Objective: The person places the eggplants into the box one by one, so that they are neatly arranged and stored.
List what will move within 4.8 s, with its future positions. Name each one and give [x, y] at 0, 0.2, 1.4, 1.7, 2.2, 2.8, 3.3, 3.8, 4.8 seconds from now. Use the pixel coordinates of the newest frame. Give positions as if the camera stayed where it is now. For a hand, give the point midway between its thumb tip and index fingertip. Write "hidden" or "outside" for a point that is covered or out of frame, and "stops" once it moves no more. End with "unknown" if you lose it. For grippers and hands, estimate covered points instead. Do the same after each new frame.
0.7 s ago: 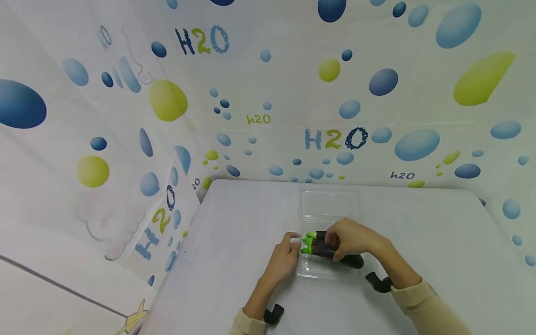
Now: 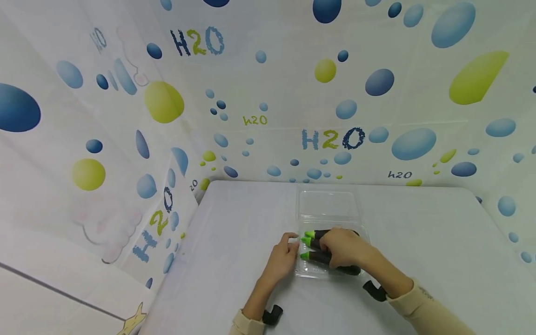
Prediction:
left hand: [291, 239] [292, 239] [292, 240] [292, 240] [291, 236] [286, 222] [289, 217] stops
right hand: [323, 260] [324, 260] [320, 256] [321, 250] [343, 227] [362, 216] stops

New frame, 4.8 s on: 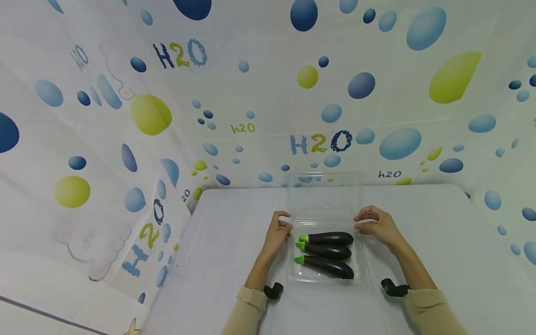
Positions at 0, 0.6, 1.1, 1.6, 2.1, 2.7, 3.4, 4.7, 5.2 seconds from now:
clear plastic clamshell box: [325, 235] [325, 247] [324, 251] [326, 254] [327, 256] [327, 258] [325, 255] stops
left hand: [284, 220] [283, 222] [282, 225] [280, 232] [279, 253] [282, 278] stops
right hand: [351, 220] [353, 223] [351, 224] [358, 233] [364, 254] [366, 273] [362, 280] [362, 280] [366, 276]

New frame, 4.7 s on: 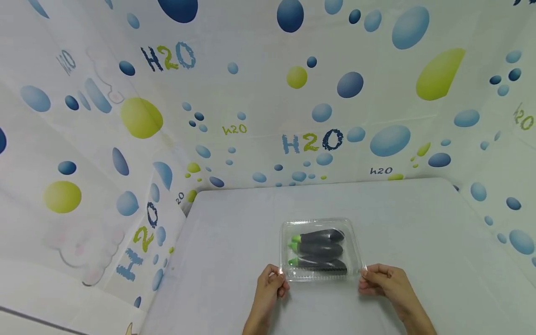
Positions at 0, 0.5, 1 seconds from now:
left hand: [278, 275] [277, 273] [267, 259]
right hand: [355, 275] [359, 270] [360, 248]

